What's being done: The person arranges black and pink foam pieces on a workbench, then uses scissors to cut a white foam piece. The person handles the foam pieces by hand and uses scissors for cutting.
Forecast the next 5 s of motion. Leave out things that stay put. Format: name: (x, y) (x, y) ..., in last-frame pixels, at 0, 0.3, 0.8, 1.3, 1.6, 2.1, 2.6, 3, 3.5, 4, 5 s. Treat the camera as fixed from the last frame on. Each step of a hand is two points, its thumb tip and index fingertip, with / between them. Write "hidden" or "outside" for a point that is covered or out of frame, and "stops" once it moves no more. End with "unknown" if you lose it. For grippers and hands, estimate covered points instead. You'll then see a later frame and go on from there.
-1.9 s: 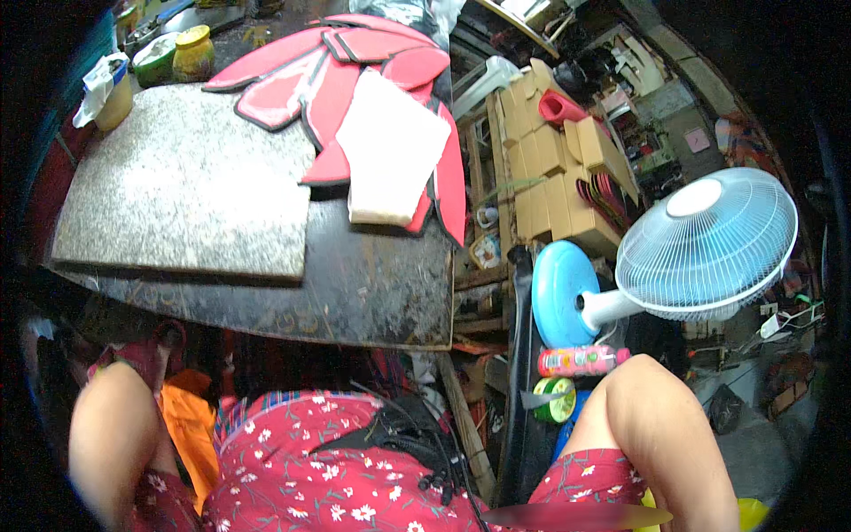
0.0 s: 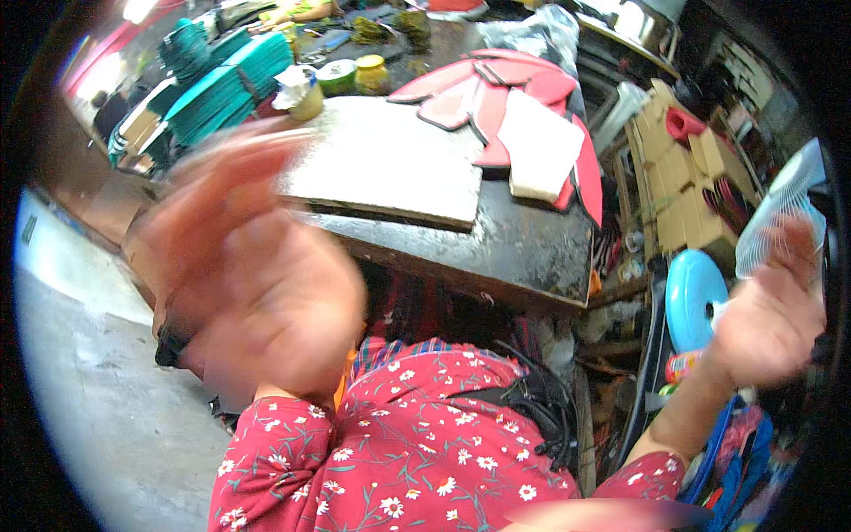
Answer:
white foam sheet: (539, 146) (539, 146) (539, 144) (526, 176) (515, 197) (565, 200) (661, 204) (654, 171) (567, 190) (539, 170) (539, 170)
pink and black three-petal foam piece: (495, 153) (495, 153) (495, 153) (495, 153) (495, 153) (495, 153) (552, 173) (396, 157) (342, 140) (332, 152) (332, 152)
pink and black three-petal foam piece: (456, 97) (456, 97) (456, 97) (456, 97) (456, 97) (456, 97) (456, 97) (456, 97) (456, 97) (456, 97) (447, 167)
left hand: (213, 330)/(198, 185) (536, 218)/(530, 173) (536, 195)/(532, 161) (521, 215)/(526, 189) (492, 251)/(507, 210) (518, 250)/(536, 211) (508, 172)/(505, 145) (326, 154)/(336, 117) (355, 178)/(351, 148) (267, 369)/(361, 362) (487, 233)/(485, 220)
right hand: (818, 321)/(822, 220) (560, 209)/(589, 164) (561, 213)/(589, 170) (562, 214)/(593, 172) (574, 205)/(604, 171) (622, 187)/(654, 149) (740, 224)/(770, 194) (733, 178)/(758, 152) (602, 188)/(635, 176) (595, 192)/(634, 155) (557, 161)/(567, 127)

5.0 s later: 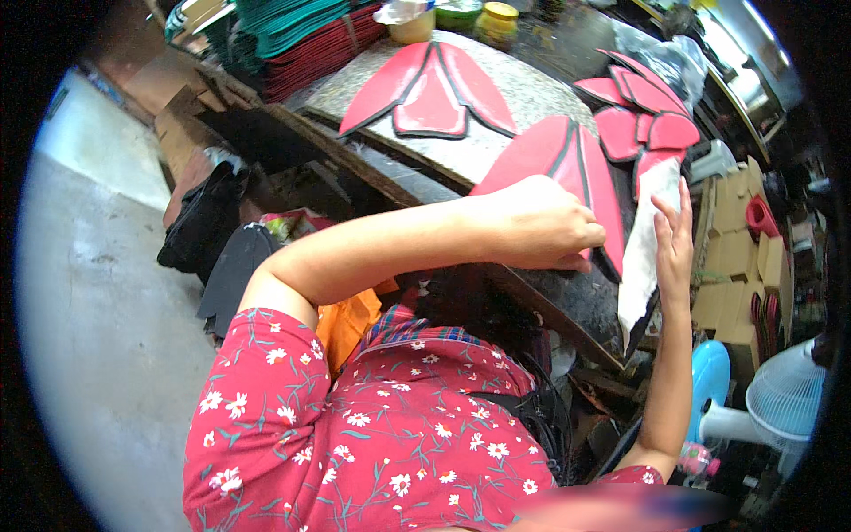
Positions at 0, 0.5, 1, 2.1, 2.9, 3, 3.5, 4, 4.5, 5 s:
pink and black three-petal foam piece: (558, 166) (553, 187) (548, 155) (536, 175) stops
pink and black three-petal foam piece: (652, 96) (652, 96) (652, 96) (644, 95) (524, 55) (515, 51) (530, 71) stops
pink and black three-petal foam piece: (617, 126) (617, 126) (617, 126) (617, 126) (617, 126) (617, 126) (641, 95) (672, 49) (545, 12) (475, 6)
left hand: (572, 258)/(575, 242) (425, 121)/(403, 84) (379, 89)/(374, 56) (379, 78)/(363, 62) (383, 78)/(366, 64) stops
right hand: (659, 211)/(681, 181) (572, 269)/(579, 185) (583, 224)/(573, 147) (632, 97)/(649, 66) (530, 82)/(525, 41) (522, 72)/(515, 31) (616, 99)/(644, 63) (694, 66)/(718, 51) (601, 30)/outside (489, 20)/outside

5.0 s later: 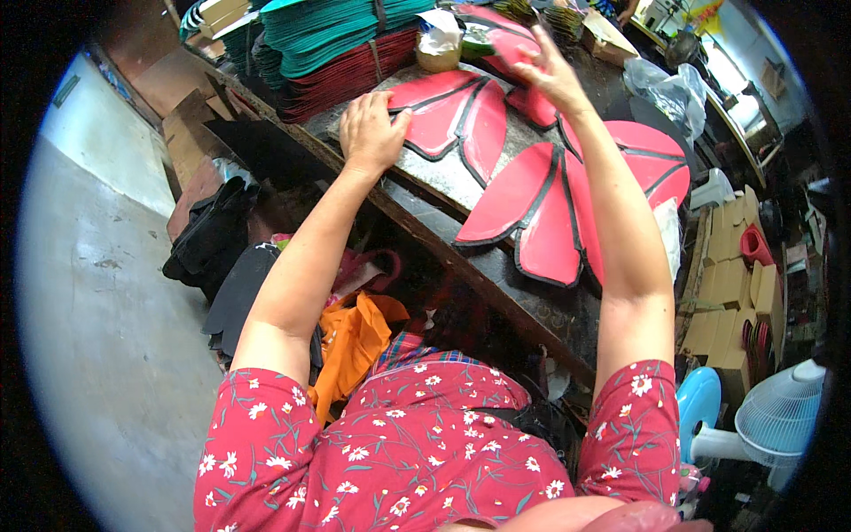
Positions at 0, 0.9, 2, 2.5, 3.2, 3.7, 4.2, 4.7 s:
pink and black three-petal foam piece: (499, 43) (514, 61) stops
pink and black three-petal foam piece: (648, 166) (648, 166) (683, 137) (617, 108) (613, 113) stops
right hand: (510, 57)/(531, 22) (688, 190)/(702, 189) (714, 158)/(728, 148) (666, 115)/(709, 116) (622, 167)/(638, 130) (647, 158)/(674, 127) (653, 161)/(684, 130) (596, 318)/(621, 266)

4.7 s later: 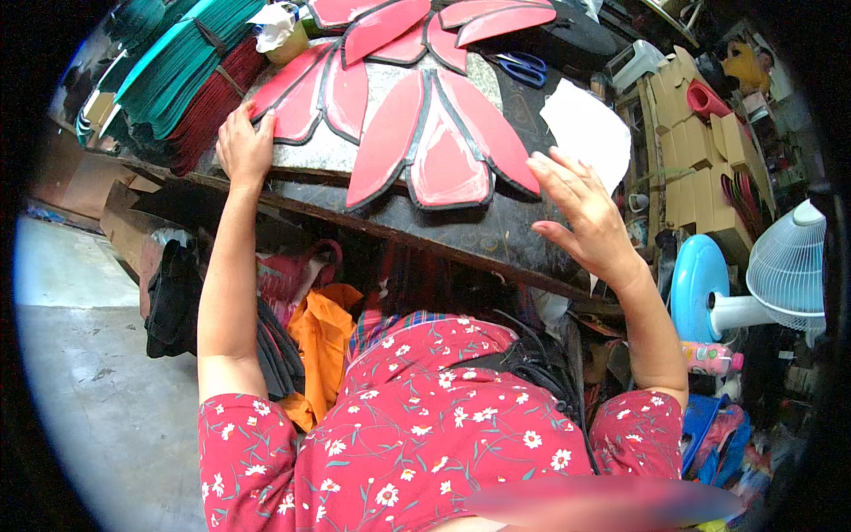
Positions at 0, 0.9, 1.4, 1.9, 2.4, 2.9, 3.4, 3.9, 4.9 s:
left hand: (269, 114)/(250, 102) (261, 170)/(237, 149) (536, 322)/(558, 292) (545, 241)/(535, 198) (531, 141)/(546, 181) (563, 175)/(558, 185) (544, 156)/(560, 177) (528, 144)/(549, 189) (532, 150)/(553, 170)
right hand: (537, 225)/(536, 159) (675, 316)/(660, 322) (537, 313)/(534, 287) (602, 231)/(535, 160) (605, 206)/(534, 146) (624, 195)/(540, 141) (627, 188)/(537, 143) (593, 205)/(530, 146) (583, 177)/(526, 150)

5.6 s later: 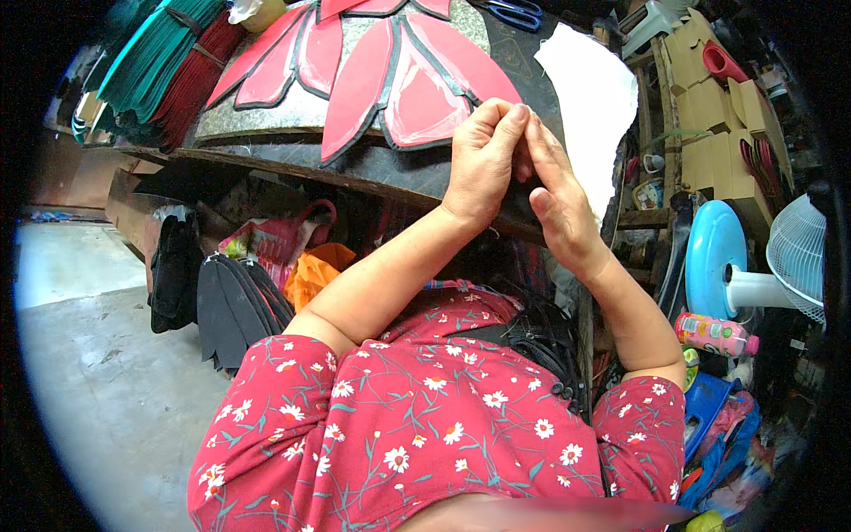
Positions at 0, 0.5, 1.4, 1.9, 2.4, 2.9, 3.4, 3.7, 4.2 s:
white foam sheet: (592, 100) (592, 100) (592, 100) (592, 100) (592, 100) (592, 100) (592, 100) (592, 100) (602, 134)
blue-handled scissors: (509, 12) (509, 12) (509, 12) (509, 14) (522, 12) (674, 249) (633, 289) (636, 291) (629, 299)
left hand: (517, 104)/(527, 123) (525, 104)/(530, 129) (556, 133)/(551, 156) (563, 137)/(557, 139) (563, 141)/(569, 136) (565, 166)/(574, 160) (576, 185)/(569, 176) (581, 180)/(571, 146) (608, 206)/(610, 133)
right hand: (536, 193)/(530, 115) (593, 138)/(533, 105) (580, 116)/(550, 78) (523, 14)/outside (542, 17)/(551, 8) (669, 256)/(662, 260) (627, 296)/(622, 305) (650, 309)/(622, 311) (633, 322)/(611, 305)

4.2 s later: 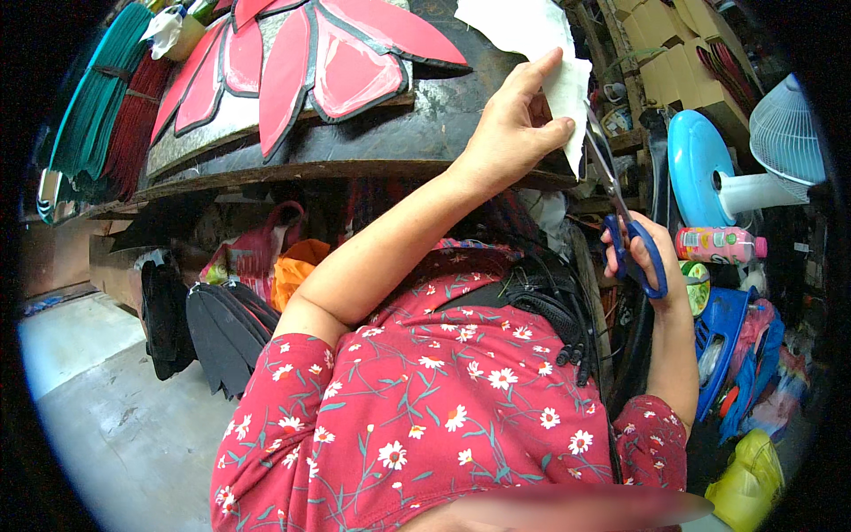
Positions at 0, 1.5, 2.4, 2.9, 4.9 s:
white foam sheet: (545, 51) (545, 59) (563, 56) (545, 66) (560, 93)
blue-handled scissors: (622, 219) (609, 224) (600, 202) (594, 205) (592, 220)
left hand: (574, 127)/(556, 53) (567, 132)/(544, 53) (573, 148)/(562, 50) (554, 111)/(524, 34) (553, 136)/(525, 49)
right hand: (632, 242)/(605, 232) (610, 239)/(601, 247) (614, 215)/(591, 229) (600, 215)/(590, 228) (603, 245)/(587, 248)

